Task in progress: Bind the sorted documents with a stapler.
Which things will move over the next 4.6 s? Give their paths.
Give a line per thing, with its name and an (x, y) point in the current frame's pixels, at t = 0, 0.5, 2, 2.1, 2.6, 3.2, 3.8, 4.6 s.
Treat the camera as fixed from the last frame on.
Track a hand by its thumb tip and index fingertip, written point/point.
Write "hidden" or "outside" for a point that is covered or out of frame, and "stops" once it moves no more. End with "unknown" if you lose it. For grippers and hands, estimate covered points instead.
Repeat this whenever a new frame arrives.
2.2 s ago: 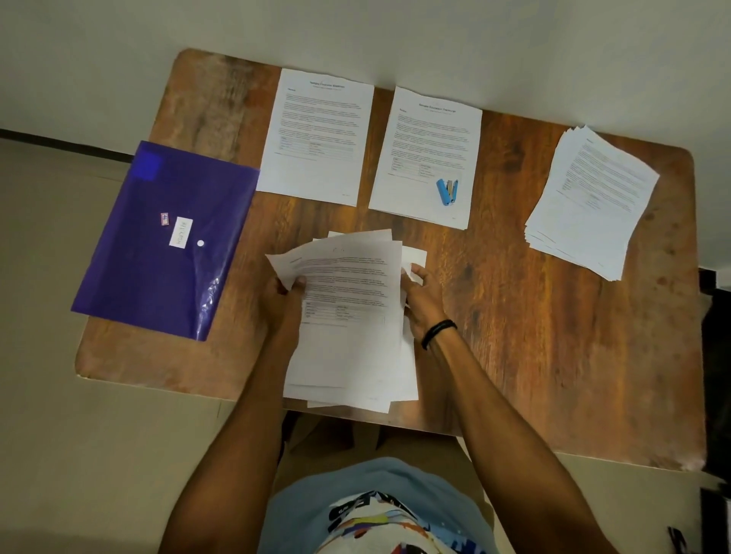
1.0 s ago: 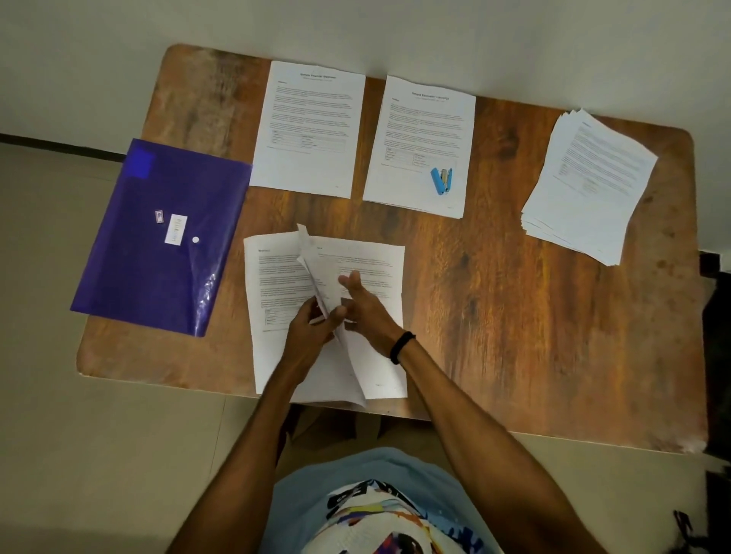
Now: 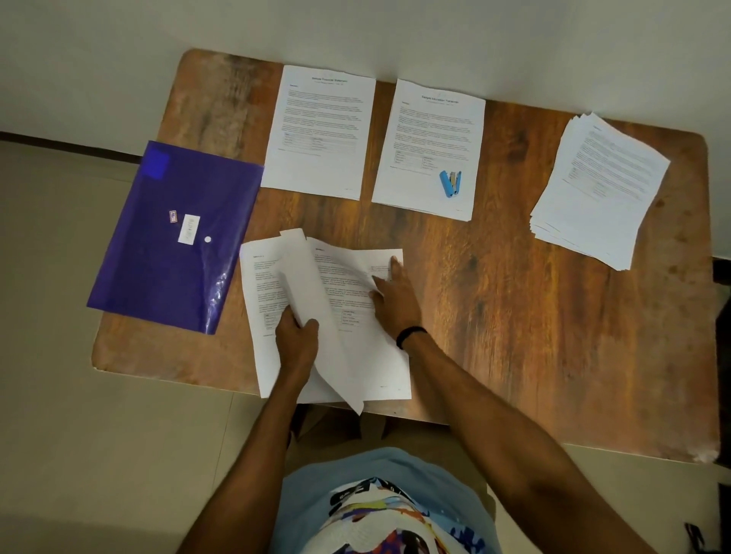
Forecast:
printed sheet: (363, 320) (460, 325) stops
left hand: (317, 322)/(307, 303) (318, 309)/(304, 292) (369, 317)/(335, 285) (367, 320)/(332, 289) (329, 342)/(322, 307) (306, 292)/(308, 289) (273, 316)/(280, 312) (279, 311)/(285, 307)
right hand: (375, 292)/(376, 272) (495, 296)/(524, 274) (374, 278)/(385, 268) (384, 275)/(379, 283) (336, 295)/(356, 284) (325, 305)/(329, 305) (345, 303)/(352, 304) (338, 301)/(355, 273)

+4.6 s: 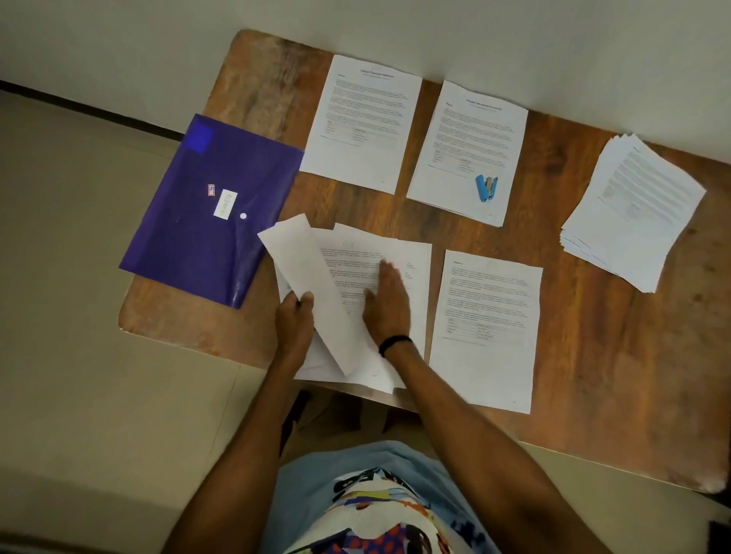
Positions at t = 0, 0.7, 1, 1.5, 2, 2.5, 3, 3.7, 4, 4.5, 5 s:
loose stack of printed pages: (340, 303) (331, 311) (327, 315) (331, 312) (344, 297) (344, 297) (340, 299) (352, 306) stops
printed sheet: (487, 329) (487, 329) (487, 329) (487, 329) (494, 332) (526, 336) (526, 336) (558, 340) (568, 345) hidden hidden
printed sheet with title: hidden (368, 310) (368, 310) (368, 311) (408, 311) (414, 307) (482, 303) (666, 405) (588, 364) (574, 351) (589, 357)
left hand: (309, 293)/(313, 290) (309, 285)/(309, 283) (309, 300)/(302, 290) (313, 297)/(308, 287) (393, 284)/(358, 274) (407, 299)/(366, 285) (389, 315)/(361, 291) (509, 336)/(492, 293) (497, 302)/(498, 295) (500, 335)/(489, 295) (493, 322)/(475, 287)
right hand: (366, 290)/(384, 265) (332, 295)/(329, 293) (347, 290)/(362, 272) (359, 295)/(396, 277) (514, 303)/(514, 302) (420, 283)/(436, 285) (500, 292)/(509, 286) (659, 381)/(629, 365) (575, 340)/(579, 338) (550, 328)/(574, 320) (529, 321)/(545, 303)

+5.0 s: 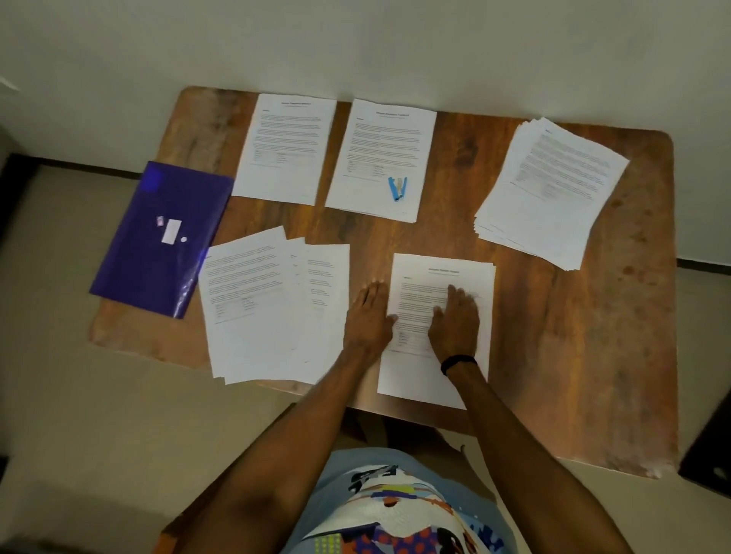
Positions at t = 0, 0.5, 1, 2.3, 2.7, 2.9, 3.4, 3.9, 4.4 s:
loose stack of printed pages: (268, 308) (261, 308) (253, 308) (249, 311) (252, 309) stops
printed sheet with title: (437, 329) (398, 338) (398, 338) (398, 338) (398, 338) (398, 338) (434, 328) stops
printed sheet: hidden (321, 312) (313, 311) (376, 304) (393, 294) (420, 292) (363, 297) (346, 306) (345, 311)
left hand: (398, 312)/(381, 280) (317, 327)/(270, 305) (286, 324)/(262, 306) (272, 315)/(266, 315) (288, 316)/(263, 306) (311, 277)/(293, 263) (338, 271)/(338, 269) (318, 285)/(315, 280) (318, 289)/(313, 284)
right hand: (438, 308)/(455, 289) (323, 285)/(350, 240) (294, 280)/(315, 271) (399, 293)/(412, 288) (436, 288)/(440, 281) (461, 287)/(470, 274) (436, 286)/(457, 275) (449, 292)/(492, 265) (446, 285)/(502, 281)

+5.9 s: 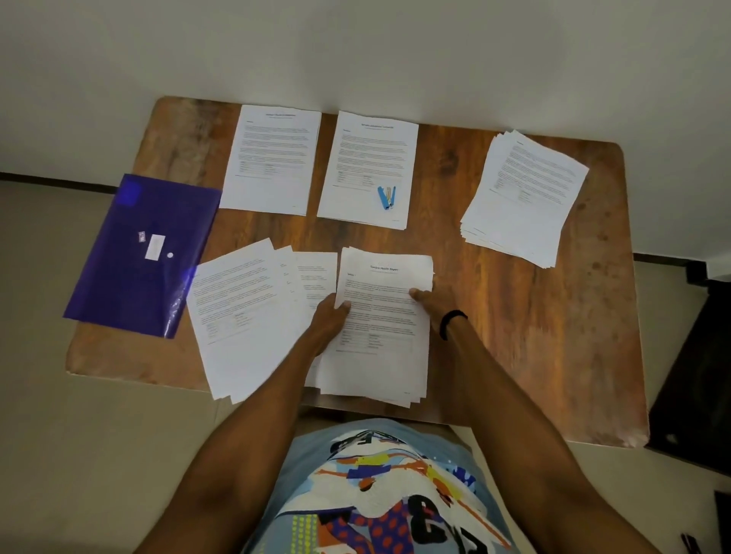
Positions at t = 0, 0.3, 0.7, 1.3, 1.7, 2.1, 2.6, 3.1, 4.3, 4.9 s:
loose stack of printed pages: (251, 320) (251, 320) (251, 320) (251, 320) (261, 320) (262, 323) (258, 325) (257, 324) (266, 321) (266, 321)
printed sheet with title: (379, 327) (381, 311) (383, 301) (446, 320) stops
left hand: (352, 300)/(354, 295) (353, 293)/(356, 286) (351, 280)/(350, 277) (324, 299)/(310, 286) (309, 331)/(273, 301) (303, 340)/(276, 306) (294, 341)/(264, 305) (281, 346)/(241, 304) (309, 302)/(309, 298) (323, 308)/(318, 301)
right hand: (409, 294)/(413, 283) (412, 281)/(432, 283) (406, 294)/(404, 288) (469, 315)/(493, 305) (333, 303)/(339, 299) (311, 301)/(327, 270) (286, 305)/(303, 284) (271, 303)/(299, 291) (447, 309)/(477, 314) (469, 270)/(503, 255)

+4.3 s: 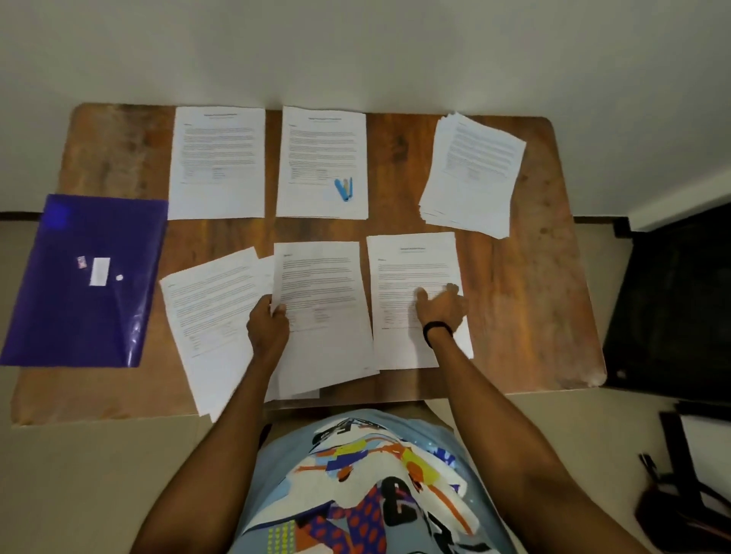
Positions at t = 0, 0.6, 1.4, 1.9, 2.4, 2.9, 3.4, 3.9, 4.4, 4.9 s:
loose stack of printed pages: (220, 331) (220, 331) (220, 331) (220, 331) (220, 331) (220, 331) (220, 331) (220, 331) (235, 331) (231, 332)
printed sheet with title: (418, 300) (419, 301) (412, 303) (424, 315) (438, 303) (386, 316) (390, 291) (417, 301) (427, 302) (427, 302)
printed sheet: (322, 318) (333, 320) (334, 320) (335, 323) (353, 320) hidden hidden hidden hidden hidden
left hand: (284, 304)/(283, 299) (299, 308)/(293, 302) (302, 310)/(296, 305) (300, 312)/(295, 306) (333, 305)/(329, 299) (353, 299)/(351, 299) (352, 292)/(350, 291) (289, 306)/(260, 300) (281, 321)/(241, 312) (237, 348)/(223, 315)
right hand: (419, 290)/(448, 290) (434, 250)/(464, 232) (419, 269)/(452, 245) (446, 278)/(447, 269) (462, 271)/(449, 256) (409, 279)/(412, 273) (419, 276)/(414, 277) (437, 277)/(447, 270) (279, 305)/(289, 282) (255, 309)/(269, 301)

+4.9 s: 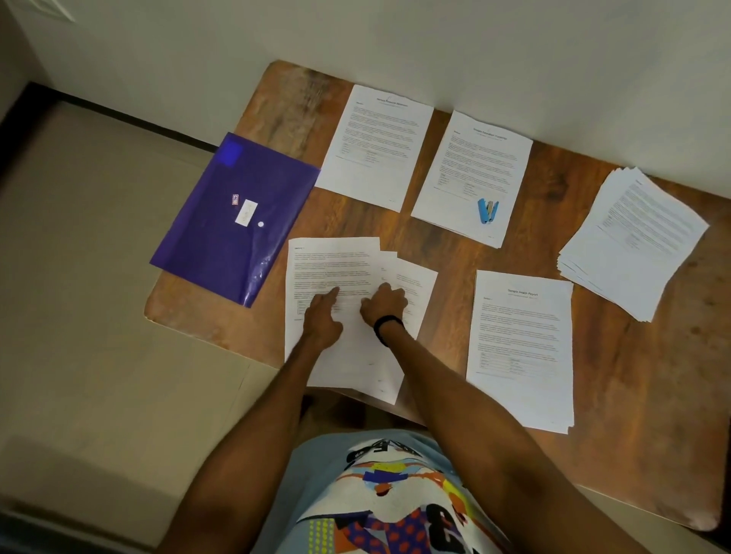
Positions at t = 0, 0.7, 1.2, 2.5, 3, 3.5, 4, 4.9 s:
loose stack of printed pages: (346, 313) (342, 318) (338, 315) (372, 312) (352, 314) stops
printed sheet with title: (522, 347) (522, 347) (522, 347) (522, 347) (522, 347) (526, 352) (492, 345) (498, 350)
printed sheet: hidden hidden (392, 308) (453, 326) (517, 334) (481, 346) (436, 355) (432, 341)
left hand: (336, 327)/(334, 291) (319, 295)/(315, 291) (324, 283)/(316, 281) (378, 297)/(343, 274) (402, 289)/(352, 278) (454, 308)/(447, 299) (408, 325)/(394, 317) (402, 319)/(394, 308)
right hand: (364, 297)/(377, 293) (355, 313)/(361, 283) (346, 309)/(363, 274) (496, 315)/(498, 299) (576, 326)/(584, 309) (564, 320)/(579, 309) (519, 310)/(573, 305) (562, 329)/(559, 325)

